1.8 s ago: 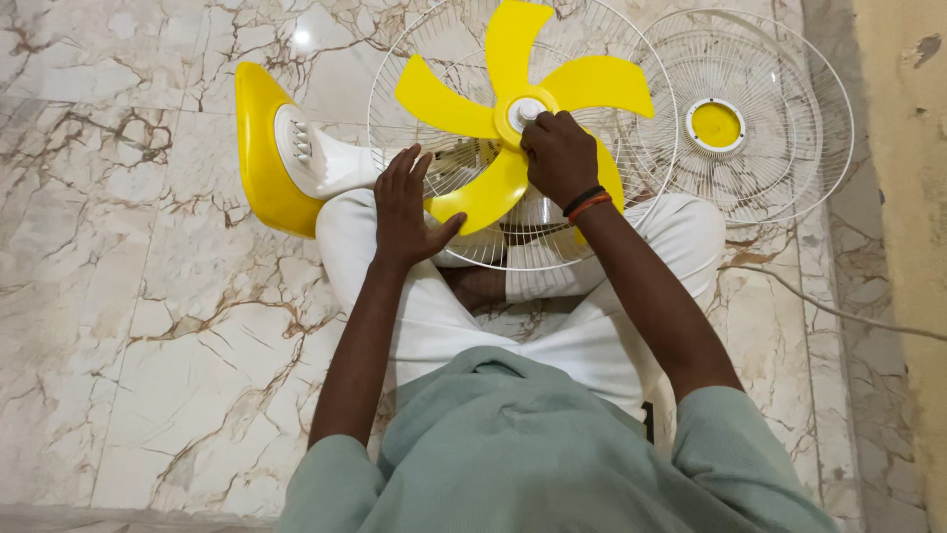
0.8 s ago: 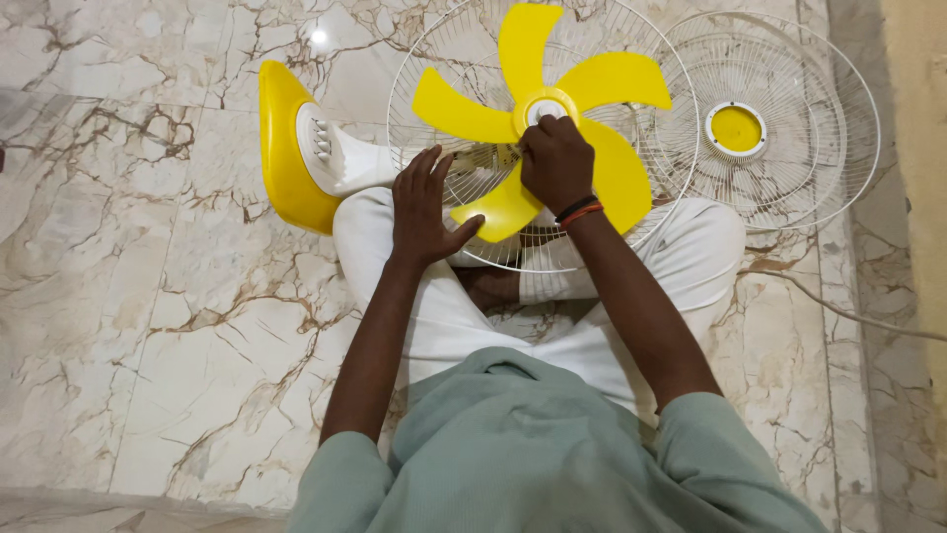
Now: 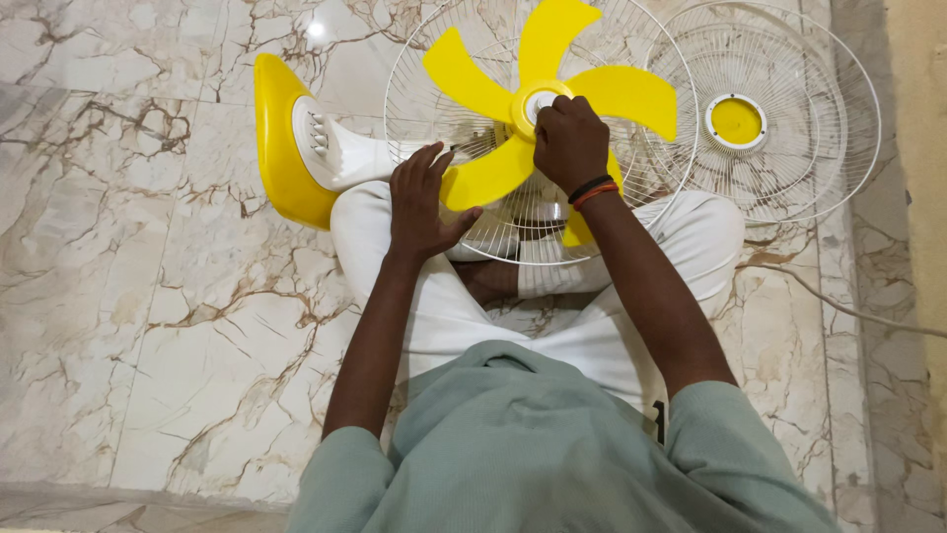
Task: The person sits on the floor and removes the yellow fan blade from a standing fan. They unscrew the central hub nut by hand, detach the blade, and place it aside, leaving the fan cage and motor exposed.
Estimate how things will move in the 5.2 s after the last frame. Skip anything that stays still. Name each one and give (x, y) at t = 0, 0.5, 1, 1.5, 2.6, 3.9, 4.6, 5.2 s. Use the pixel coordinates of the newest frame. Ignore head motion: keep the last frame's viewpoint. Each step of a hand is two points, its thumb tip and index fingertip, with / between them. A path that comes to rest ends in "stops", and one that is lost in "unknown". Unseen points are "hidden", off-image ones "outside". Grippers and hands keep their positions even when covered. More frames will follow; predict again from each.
left hand: (480, 209)/(448, 154) (476, 212)/(452, 156) (473, 211)/(456, 174) (470, 208)/(458, 164) (470, 212)/(450, 158) (474, 212)/(444, 155) stops
right hand: (542, 129)/(545, 132) (529, 134)/(530, 134) (514, 132)/(517, 135) (526, 131)/(529, 132) (509, 134)/(513, 135) (537, 131)/(539, 131) (553, 128)/(553, 131) (552, 127)/(553, 126)

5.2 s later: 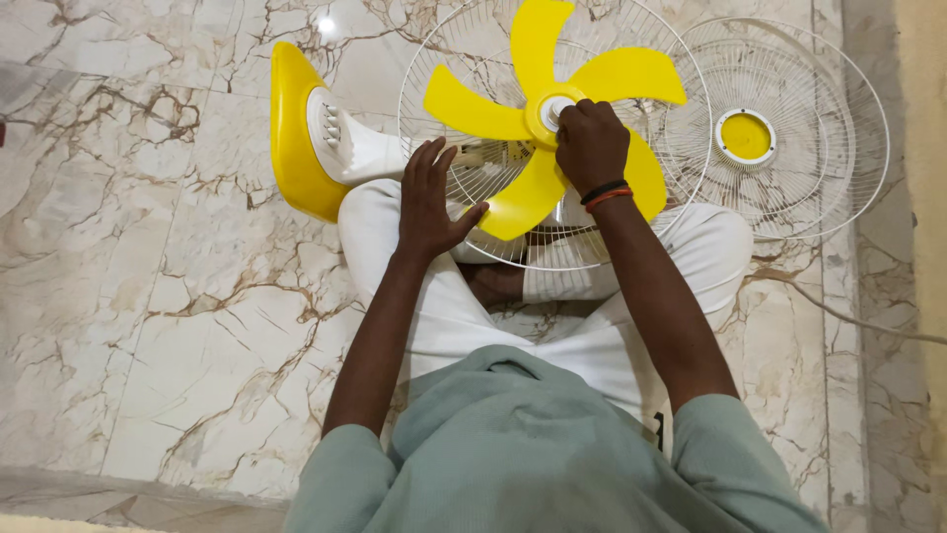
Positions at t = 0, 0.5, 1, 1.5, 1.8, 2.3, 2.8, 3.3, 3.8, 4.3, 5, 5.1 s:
left hand: (483, 206)/(451, 149) (483, 209)/(458, 153) (482, 212)/(459, 154) (492, 227)/(473, 173) (497, 244)/(479, 177) (494, 223)/(460, 155) (486, 208)/(462, 159) (489, 212)/(475, 179) (487, 214)/(476, 184) (492, 218)/(478, 166) (490, 220)/(484, 185) (491, 222)/(487, 190)
right hand: (564, 130)/(565, 130) (515, 127)/(511, 124) (580, 152)/(577, 149) (558, 151)/(556, 151) (520, 135)/(520, 135) (554, 160)/(550, 158) (574, 145)/(575, 149) (588, 130)/(586, 129) (518, 134)/(515, 132) (519, 108)/(516, 104) (550, 153)/(549, 149) (535, 145)/(531, 140)

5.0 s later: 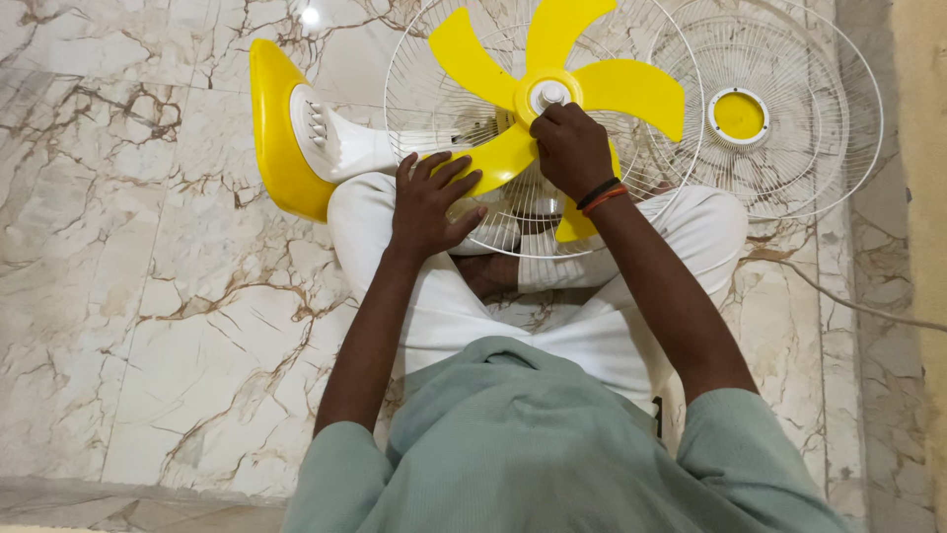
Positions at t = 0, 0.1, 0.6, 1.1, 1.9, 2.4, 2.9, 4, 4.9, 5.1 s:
yellow five-blade fan propeller: (549, 99) (549, 99) (550, 95) (554, 94) (546, 105) (532, 137) (533, 139) (530, 137) (532, 143) (533, 147)
white hub nut: (550, 96) (550, 96) (550, 96) (550, 96) (542, 93) (527, 124) (530, 126) hidden (524, 132) (525, 136)
yellow and white fan body with rear cage: (398, 148) (398, 148) (398, 148) (398, 148) (396, 147) (385, 155) (386, 159) (384, 154) (387, 164) (387, 164)
left hand: (482, 212)/(475, 176) (483, 214)/(478, 181) (488, 220)/(486, 186) (486, 218)/(484, 185) (509, 176)/(503, 121) (492, 200)/(489, 151) (484, 200)/(485, 150) (534, 299)/(501, 246) (587, 329)/(600, 273) (547, 238)/(538, 183)
right hand: (541, 141)/(539, 138) (525, 134)/(521, 129) (496, 86)/(491, 83) unknown

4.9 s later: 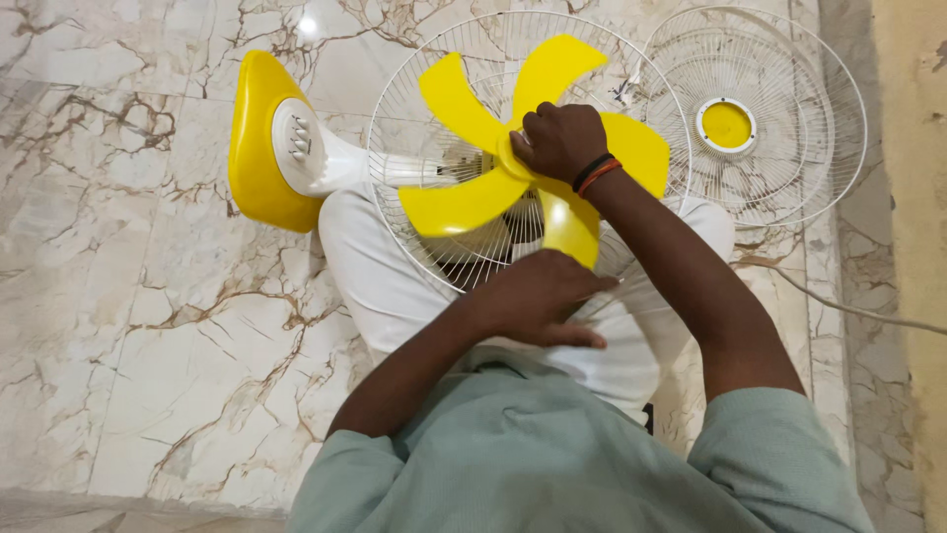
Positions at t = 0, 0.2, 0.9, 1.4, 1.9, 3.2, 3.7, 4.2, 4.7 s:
white hub nut: (522, 139) (524, 143) (525, 146) (525, 138) (532, 135) (531, 136) (531, 134) (532, 131) (581, 105)
small dark rag: hidden hidden hidden hidden (570, 144) (568, 152) (555, 146) (553, 141) (606, 124)
left hand: (587, 335)/(600, 278) (546, 244)/(537, 189) (532, 213)/(504, 161) (519, 217)/(490, 164) stops
right hand: (513, 139)/(537, 139) (513, 146)/(537, 141) (512, 147)/(535, 138) (515, 146)/(536, 140) (544, 138)/(557, 141) (547, 144)/(553, 128) (539, 143)/(546, 122) (533, 141)/(541, 113) (575, 114)/(587, 92)

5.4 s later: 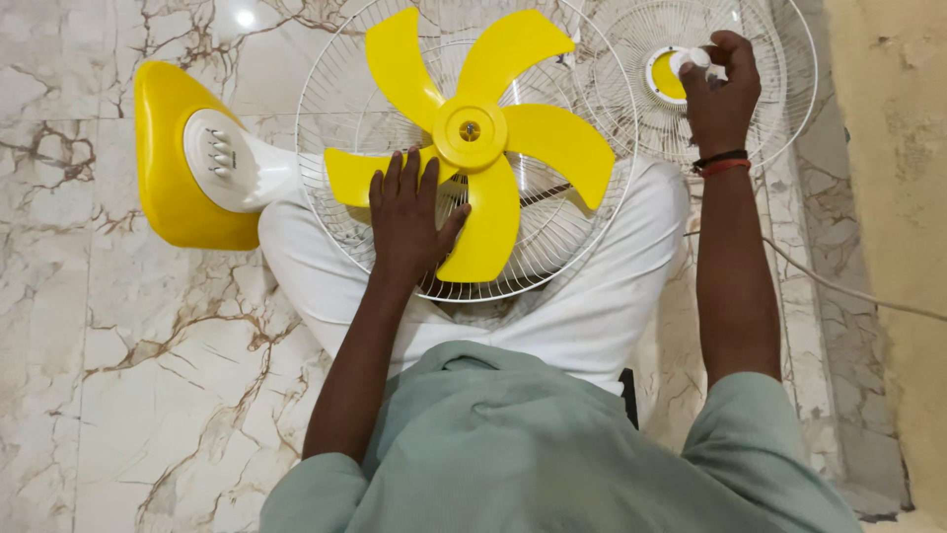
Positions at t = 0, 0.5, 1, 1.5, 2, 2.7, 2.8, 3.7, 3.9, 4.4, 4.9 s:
white hub nut: (690, 64) (681, 92) (672, 123) (661, 159) stops
small dark rag: (716, 80) (638, 77) (548, 74) (469, 120) (463, 142) (478, 131) (472, 123) (447, 137) (448, 124) (473, 135) (439, 139)
right hand: (682, 69)/(703, 43) (676, 135)/(692, 110) (550, 79)/(550, 58) (476, 128)/(461, 101) (471, 155)/(463, 146) (485, 138)/(480, 135) (479, 125)/(475, 124) (454, 140)/(454, 139) (447, 120)/(454, 114) (474, 139)/(481, 134) (439, 141)/(451, 141)

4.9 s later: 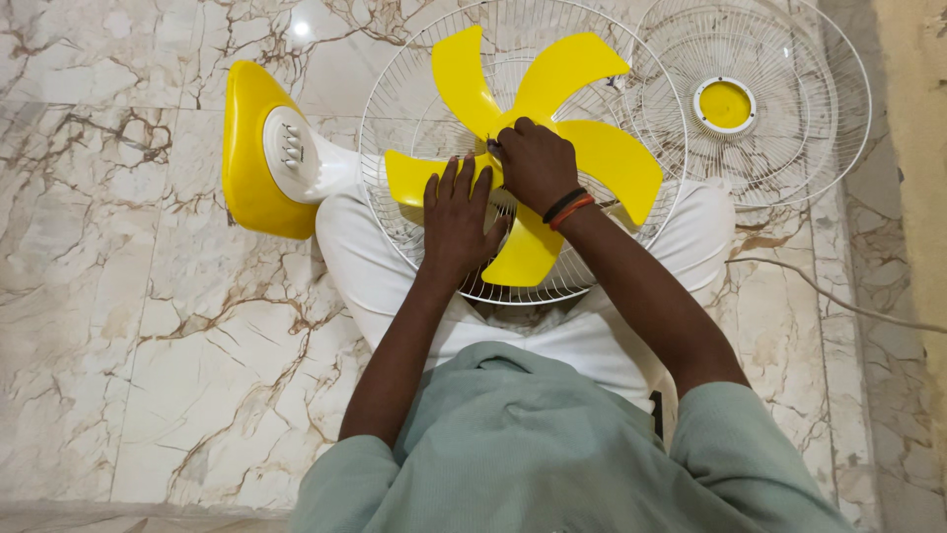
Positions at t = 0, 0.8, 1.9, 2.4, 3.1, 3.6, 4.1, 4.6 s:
small dark rag: (496, 148) (502, 123) hidden (535, 144) (526, 139) (520, 135) (517, 152) (500, 139)
right hand: (496, 150)/(506, 151) (505, 126)/(509, 123) (499, 164)/(495, 153) (542, 152)/(541, 146) (512, 149)/(508, 151) (519, 130)/(519, 131) (522, 176)/(512, 159) (504, 156)/(501, 149)

